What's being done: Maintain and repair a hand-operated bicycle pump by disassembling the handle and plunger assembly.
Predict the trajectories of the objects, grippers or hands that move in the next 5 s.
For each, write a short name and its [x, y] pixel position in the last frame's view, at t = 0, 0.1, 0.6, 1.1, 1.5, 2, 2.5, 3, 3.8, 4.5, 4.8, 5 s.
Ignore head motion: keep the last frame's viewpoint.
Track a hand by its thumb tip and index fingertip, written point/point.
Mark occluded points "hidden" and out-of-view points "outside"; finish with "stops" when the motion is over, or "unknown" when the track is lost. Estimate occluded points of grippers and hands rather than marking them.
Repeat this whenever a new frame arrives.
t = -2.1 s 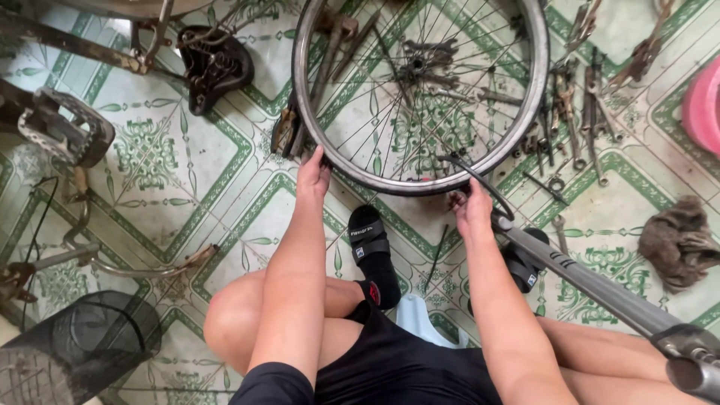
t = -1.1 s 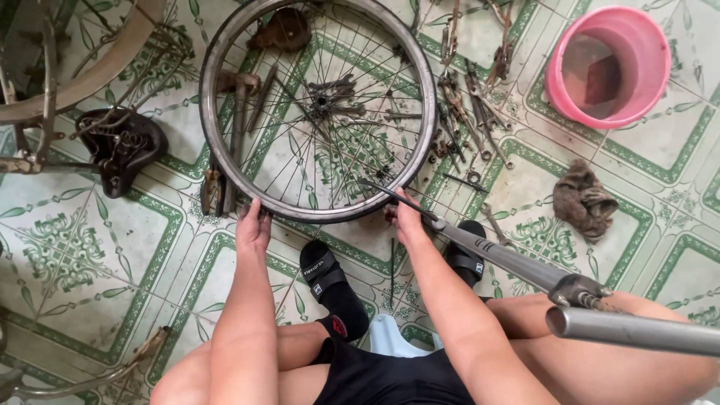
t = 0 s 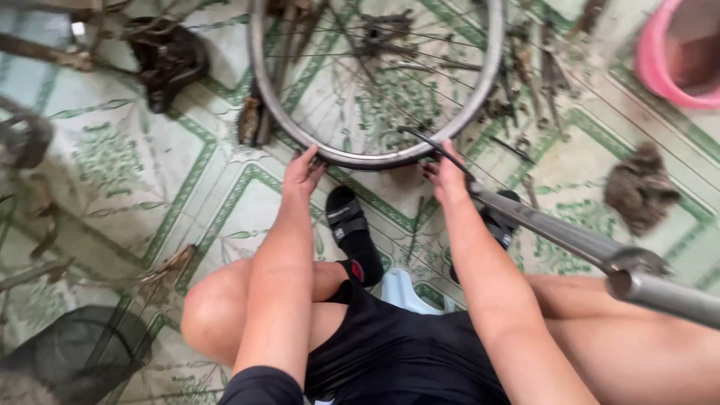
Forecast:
spoked bicycle wheel: [376, 43] [367, 45] [364, 56] [371, 53] [369, 57] [370, 57] [372, 56] stops
grey metal bicycle pump: [568, 236] [568, 236] [568, 236] [568, 236] [568, 236] [568, 236] [568, 236] [568, 236] [560, 250] [543, 223] [562, 213] [535, 222]
left hand: [314, 147]/[302, 148] [317, 151]/[308, 148] [314, 154]/[311, 151] [306, 151]/[288, 148] [313, 163]/[302, 159] [296, 150]/[278, 145] [300, 138]/[278, 140] [388, 140]/[382, 63] [434, 283]/[440, 270] [507, 202]/[493, 195] [597, 292]/[574, 204] [550, 288]/[547, 253]
right hand: [448, 142]/[438, 147] [446, 139]/[435, 144] [440, 143]/[433, 148] [450, 147]/[446, 148] [457, 146]/[458, 152] [415, 167]/[411, 167] [406, 184]/[412, 180] outside outside/[714, 272] [675, 319]/[609, 245] [682, 292]/[632, 234] [653, 295]/[608, 241]

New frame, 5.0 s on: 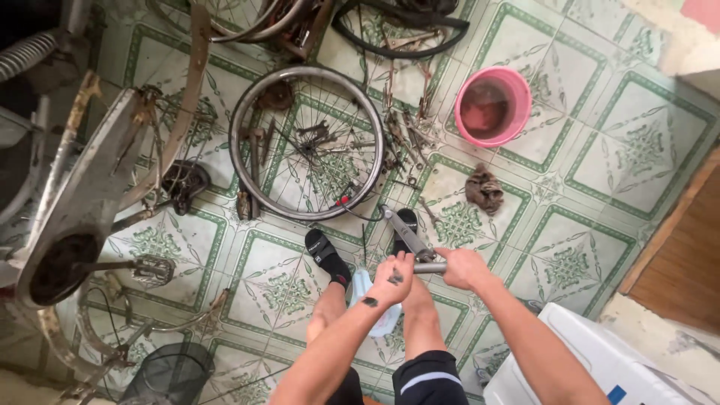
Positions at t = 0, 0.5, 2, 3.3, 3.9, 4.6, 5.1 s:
grey metal bicycle pump: [411, 240] [423, 261] [418, 257] [416, 225] [425, 238] [410, 210] [423, 246]
left hand: [412, 278]/[411, 260] [441, 324]/[439, 325] [439, 292]/[435, 291] [426, 255]/[421, 255] [465, 329]/[464, 322] [415, 242]/[411, 247] [449, 320]/[445, 321]
right hand: [453, 271]/[437, 247] [479, 335]/[467, 297] [461, 305]/[464, 300] [452, 265]/[450, 256] [492, 332]/[485, 310] [440, 252]/[446, 247] [479, 327]/[478, 317]

